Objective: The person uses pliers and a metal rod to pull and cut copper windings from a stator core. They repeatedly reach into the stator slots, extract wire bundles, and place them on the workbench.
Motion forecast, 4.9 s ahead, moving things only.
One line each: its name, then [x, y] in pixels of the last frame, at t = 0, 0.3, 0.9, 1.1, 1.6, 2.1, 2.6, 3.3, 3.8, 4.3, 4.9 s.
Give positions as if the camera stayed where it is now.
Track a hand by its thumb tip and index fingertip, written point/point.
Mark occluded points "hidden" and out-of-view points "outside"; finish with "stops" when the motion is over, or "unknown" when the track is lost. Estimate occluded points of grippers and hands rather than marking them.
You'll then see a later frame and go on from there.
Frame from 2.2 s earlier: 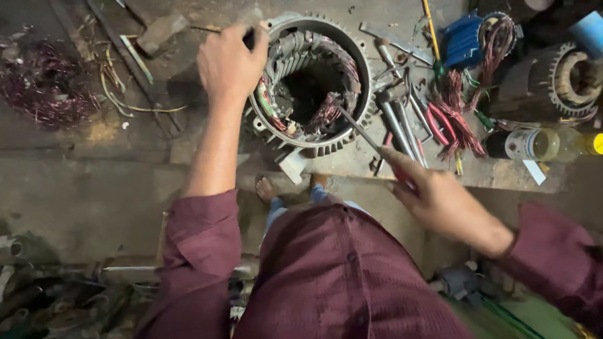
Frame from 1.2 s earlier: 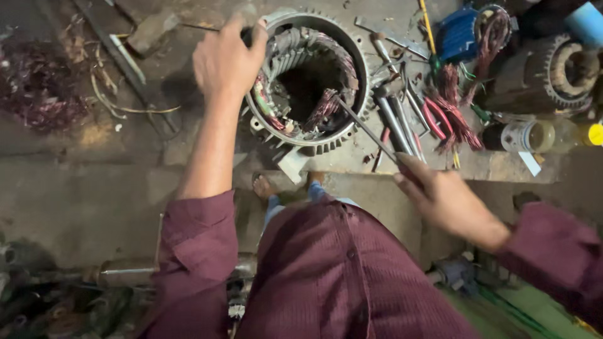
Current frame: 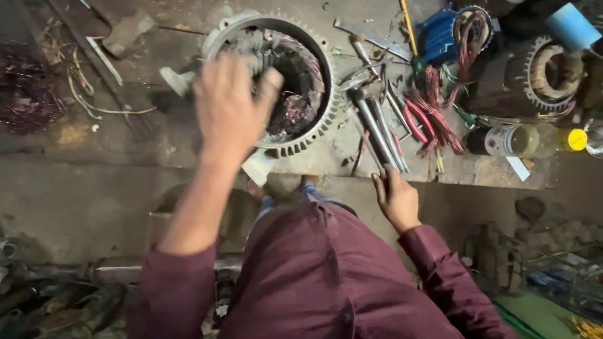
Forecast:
grey motor stator housing: [271, 83] [278, 84] [310, 83] [304, 91] [310, 88] [304, 77] [301, 79] [304, 85] [300, 90] [307, 81] [305, 86]
long red-handled screwdriver: [373, 153] [367, 140] [350, 139] stops
red-handled pliers: [409, 110] [409, 110] [443, 111] [491, 139] [373, 143] [354, 128] [352, 139] [353, 151] [377, 124] [384, 114] [363, 117]
bundle of copper winding wire: [294, 107] hidden hidden hidden hidden hidden hidden [317, 100] [308, 85] [336, 91] [342, 98]
left hand: [277, 75]/[251, 64] [316, 106]/[290, 98] [342, 100]/[319, 94] [331, 104]/[318, 106] [330, 103]/[320, 100] [334, 102]/[320, 103] [339, 105]/[320, 111] [296, 125]/[299, 132] [312, 90]/[300, 83] [270, 10]/[247, 2] [265, 13]/[251, 6]
right hand: [374, 175]/[383, 163] [387, 144]/[393, 139] [454, 136]/[450, 121] [505, 174]/[470, 126] [378, 151]/[355, 141] [350, 153]/[355, 158] [358, 156]/[356, 135] [361, 170]/[361, 150] [386, 135]/[382, 139] [388, 123]/[408, 135] [377, 115]/[376, 133]

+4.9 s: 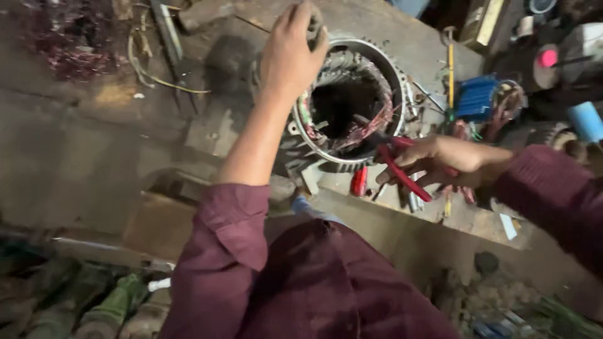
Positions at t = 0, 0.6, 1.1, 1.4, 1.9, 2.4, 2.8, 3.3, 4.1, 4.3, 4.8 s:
grey motor stator housing: [341, 102] [340, 94] [335, 101] [339, 95] [340, 98] [342, 96] [345, 96] [341, 93] [339, 88] stops
red-handled pliers: [391, 148] [397, 156] [387, 168] [380, 166] [383, 183] [377, 162] [362, 156] [368, 170] [382, 180] [381, 167] [397, 131]
bundle of copper winding wire: [373, 123] [366, 125] [365, 134] [362, 139] [370, 126] [357, 109] [349, 112] [360, 113] [350, 92] [357, 101] [356, 98]
left hand: [326, 20]/[314, 8] [325, 19]/[310, 11] [320, 30]/[308, 21] [320, 23]/[308, 14] [365, 153]/[350, 121] [356, 130]/[344, 108] [352, 128]/[341, 107] [378, 135]/[349, 113] [362, 103]/[345, 101] [356, 117]/[340, 105] [348, 114]/[341, 93]
right hand: [402, 149]/[393, 164] [403, 176]/[413, 188] [389, 187]/[396, 182] [382, 178]/[395, 164] [391, 202]/[386, 196] [396, 167]/[378, 170] [358, 182]/[356, 179] [373, 192]/[375, 169] [386, 206]/[372, 185] [384, 190]/[371, 181] [409, 139]/[408, 142]

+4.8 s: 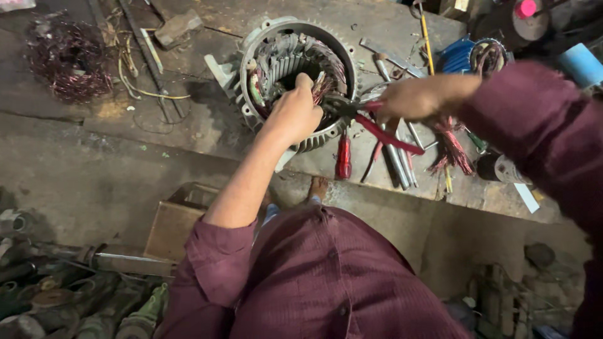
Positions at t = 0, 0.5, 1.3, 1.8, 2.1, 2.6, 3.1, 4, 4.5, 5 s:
grey motor stator housing: [298, 82] [298, 82] [305, 84] [293, 82] [302, 83] [292, 87] [318, 87] [308, 88] [313, 95] [302, 100]
red-handled pliers: [366, 114] [366, 107] [352, 146] [381, 163] [369, 159] [384, 180] [375, 173] [398, 84] [399, 102] [365, 107]
bundle of copper winding wire: [320, 90] [323, 91] [328, 102] [327, 87] [311, 83] [322, 77] [285, 64] [318, 79] [318, 79] [318, 92]
left hand: [316, 106]/[305, 88] [320, 107]/[307, 86] [325, 127]/[312, 94] [338, 99]/[312, 108] [313, 101]/[311, 117] [331, 77]/[311, 99] [297, 60]/[293, 96] [221, 62]/[222, 65] [316, 101]/[313, 54] [309, 91]/[303, 78]
right hand: [376, 118]/[381, 124] [375, 109]/[379, 119] [356, 162]/[362, 146] [380, 176]/[385, 164] [365, 172]/[369, 185] [380, 193]/[377, 196] [368, 189]/[383, 186] [383, 87]/[385, 90] [398, 120]/[392, 121] [376, 126]/[379, 117]

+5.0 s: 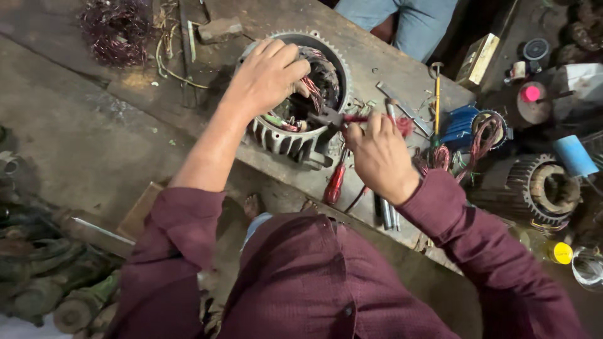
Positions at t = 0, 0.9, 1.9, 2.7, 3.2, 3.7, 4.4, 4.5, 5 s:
red-handled pliers: [351, 120] [361, 130] [355, 130] [359, 125] [441, 94] [454, 171] [385, 152] [386, 144] [396, 133]
bundle of copper winding wire: [311, 90] [308, 73] [317, 71] [322, 69] hidden hidden outside stops
left hand: [303, 88]/[300, 73] [301, 66]/[303, 50] [299, 56]/[287, 47] [306, 49]/[284, 45] unknown
right hand: [356, 139]/[361, 132] [376, 137]/[375, 132] [366, 152]/[362, 122] [358, 133]/[361, 112] [426, 91]/[439, 65] [423, 189]/[427, 180] [378, 163]/[393, 166] [377, 153]/[399, 150] [346, 175]/[355, 160]

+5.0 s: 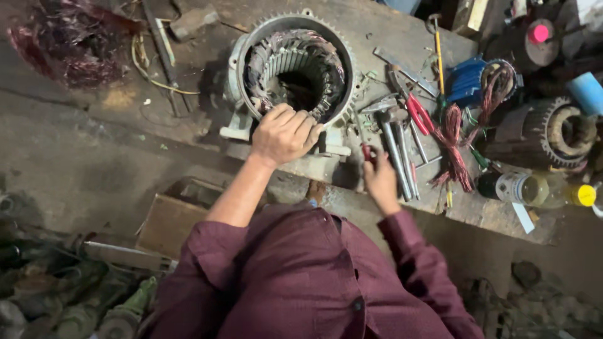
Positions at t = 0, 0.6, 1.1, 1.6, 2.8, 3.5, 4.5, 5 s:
grey motor stator housing: [295, 77] [286, 74] [296, 77] [291, 79] [286, 83] [285, 78] [284, 82] [291, 76]
long red-handled screwdriver: [363, 140] [388, 127] [370, 86] [371, 123] [347, 130] [358, 148] [328, 144] [332, 143]
left hand: [319, 121]/[310, 118] [264, 46]/[250, 23] [251, 26]/[239, 30] [247, 27]/[238, 30] [267, 46]/[245, 2] [270, 49]/[244, 5] [255, 7]/[249, 1] [258, 6]/[253, 3]
right hand: [365, 158]/[371, 140] [423, 154]/[410, 133] [402, 92]/[403, 72] [398, 143]/[387, 122] [367, 159]/[380, 152] [379, 188]/[379, 153] [361, 172]/[331, 144] [378, 171]/[335, 140]

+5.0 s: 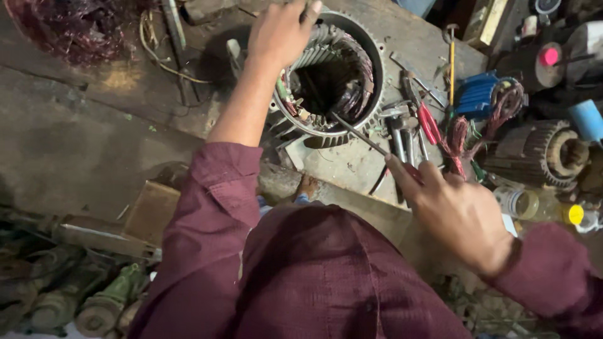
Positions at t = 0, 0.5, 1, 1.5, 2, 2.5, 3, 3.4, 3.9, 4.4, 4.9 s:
grey motor stator housing: [325, 77] [323, 73] [322, 77] [324, 80] [322, 83] [317, 87] [316, 79] [317, 89] [314, 96] [300, 92] [295, 81]
long red-handled screwdriver: [383, 153] [382, 148] [367, 150] [374, 159] [356, 171] [387, 185] [371, 165] [355, 132] stops
red-handled pliers: [423, 111] [423, 111] [423, 111] [423, 111] [423, 111] [423, 111] [423, 111] [415, 108] [405, 145] [346, 158] [353, 147]
left hand: [313, 6]/[303, 1] [311, 10]/[300, 5] [313, 6]/[304, 0] [316, 12]/[301, 5] [312, 12]/[300, 8] [330, 51]/[318, 34] [341, 98]/[326, 93] [323, 106]/[326, 93] [270, 70]/[264, 59] [275, 42]/[258, 23] [273, 30]/[258, 19]
right hand: [432, 184]/[391, 150] [408, 181]/[391, 150] [371, 171]/[370, 151] [389, 194]/[397, 187] [344, 193]/[349, 191] [416, 223]/[414, 204] [386, 189]/[393, 185] [412, 121]/[428, 117] [397, 157]/[395, 156] [356, 169]/[367, 155] [387, 171]/[400, 181]

